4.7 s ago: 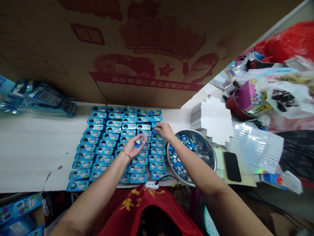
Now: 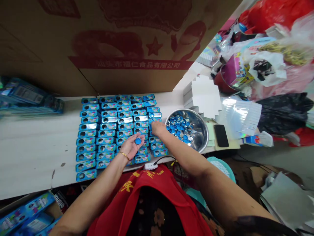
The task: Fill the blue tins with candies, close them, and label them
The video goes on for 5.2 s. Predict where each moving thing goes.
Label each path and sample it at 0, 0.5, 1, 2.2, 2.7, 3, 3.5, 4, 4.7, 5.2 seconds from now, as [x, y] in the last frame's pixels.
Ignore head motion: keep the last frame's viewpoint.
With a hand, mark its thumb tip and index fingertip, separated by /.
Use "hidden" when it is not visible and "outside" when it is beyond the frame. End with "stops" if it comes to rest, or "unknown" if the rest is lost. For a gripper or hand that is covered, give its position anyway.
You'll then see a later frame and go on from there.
handful of blue and silver discs: hidden hidden hidden [179, 136] [172, 137] [143, 151] [130, 161] [136, 161] [142, 159] [134, 161]
left hand: [138, 135]/[140, 133] [141, 136]/[146, 137] [134, 143]/[136, 141] [178, 128]/[185, 129] [172, 130]/[175, 130] [143, 143]/[146, 141] [129, 154]/[131, 151] [135, 152]/[139, 150] [143, 149]/[145, 150] [135, 154]/[139, 150]
right hand: [152, 131]/[152, 125] [153, 139]/[151, 139] [151, 137]/[152, 131] [179, 140]/[175, 135] [191, 133]/[187, 129] [170, 135]/[166, 132] [157, 140]/[154, 136] [155, 146]/[154, 141] [143, 152]/[140, 151] [159, 153]/[158, 148]

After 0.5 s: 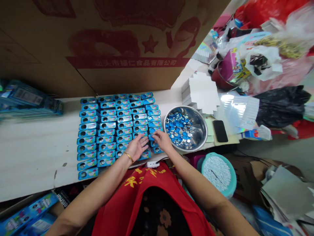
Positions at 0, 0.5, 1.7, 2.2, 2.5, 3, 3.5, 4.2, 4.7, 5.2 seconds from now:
handful of blue and silver discs: hidden hidden [177, 132] [171, 133] [143, 148] [130, 158] [136, 158] [142, 156] [135, 158] [135, 160]
left hand: [140, 134]/[145, 135] [133, 141]/[135, 139] [177, 124]/[183, 125] [171, 127]/[173, 127] [143, 140]/[145, 138] [129, 151]/[131, 149] [135, 149]/[138, 147] [142, 146]/[145, 148] [135, 151]/[139, 148] [134, 154]/[137, 151]
right hand: [152, 136]/[150, 137] [151, 135]/[151, 129] [178, 136]/[174, 132] [189, 129]/[186, 125] [169, 132]/[165, 129] [156, 137]/[154, 134] [155, 143]/[154, 138] [142, 149]/[140, 148] [159, 150]/[157, 146] unknown

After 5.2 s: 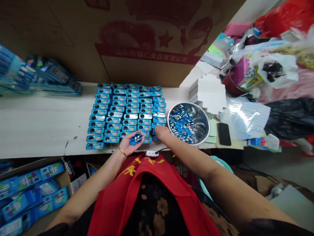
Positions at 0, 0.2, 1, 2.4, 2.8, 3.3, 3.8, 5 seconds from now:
handful of blue and silver discs: [136, 139] [134, 143] [118, 149] [101, 154] [102, 150] [110, 142] [119, 137] [121, 134]
left hand: [136, 134]/[140, 132] [134, 136]/[138, 134] [119, 145]/[123, 143] [104, 150]/[108, 148] [104, 146]/[108, 144] [112, 136]/[115, 135] [120, 131]/[124, 132] [123, 129]/[126, 127]

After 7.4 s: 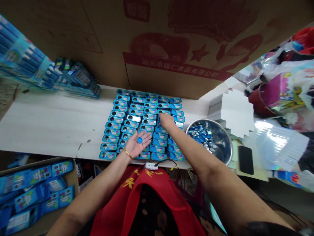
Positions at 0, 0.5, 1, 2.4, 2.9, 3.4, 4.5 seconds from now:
handful of blue and silver discs: hidden hidden hidden [156, 130] [140, 128] [138, 125] [138, 123]
left hand: [138, 131]/[146, 131] [136, 129]/[143, 130] [136, 135]/[142, 135] [153, 122]/[155, 123] [141, 124]/[144, 121] [139, 119]/[142, 118] [138, 117]/[141, 114]
right hand: [160, 123]/[159, 117] [159, 119]/[159, 118] [164, 118]/[167, 114] [160, 128]/[155, 125] [162, 111]/[163, 109] [158, 112]/[160, 107] [159, 106]/[161, 102]

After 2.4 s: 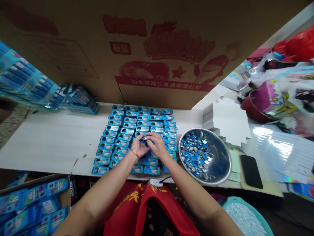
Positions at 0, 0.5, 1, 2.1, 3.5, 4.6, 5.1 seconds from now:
handful of blue and silver discs: [146, 142] [130, 140] [128, 137] [129, 136] [126, 133] [116, 135] [117, 132]
left hand: [143, 134]/[145, 135] [131, 137]/[134, 133] [129, 131]/[133, 130] [129, 130]/[132, 127] [125, 129]/[128, 125] [116, 131]/[118, 128] [118, 127]/[120, 124]
right hand: [149, 139]/[144, 137] [154, 123]/[155, 120] [150, 124]/[152, 119] [151, 118]/[153, 114] unknown

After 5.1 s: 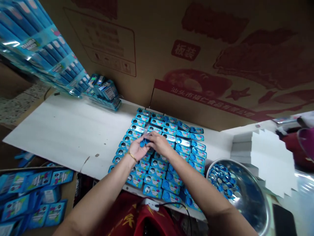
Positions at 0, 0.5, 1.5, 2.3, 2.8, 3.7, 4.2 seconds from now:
handful of blue and silver discs: [144, 143] [143, 146] [144, 151] hidden hidden hidden hidden
handful of blue and silver discs: hidden hidden hidden hidden hidden [214, 183] [178, 169]
left hand: [145, 137]/[148, 134] [144, 141]/[145, 137] [148, 148]/[150, 141] [147, 142]/[154, 144] [141, 145]/[146, 145] [153, 159]/[157, 159] [172, 162]/[180, 167]
right hand: [149, 141]/[145, 136] [168, 125]/[168, 122] [166, 131]/[168, 128] [153, 153]/[150, 151] [165, 137]/[166, 131] [211, 182]/[213, 179] [182, 171]/[179, 164]

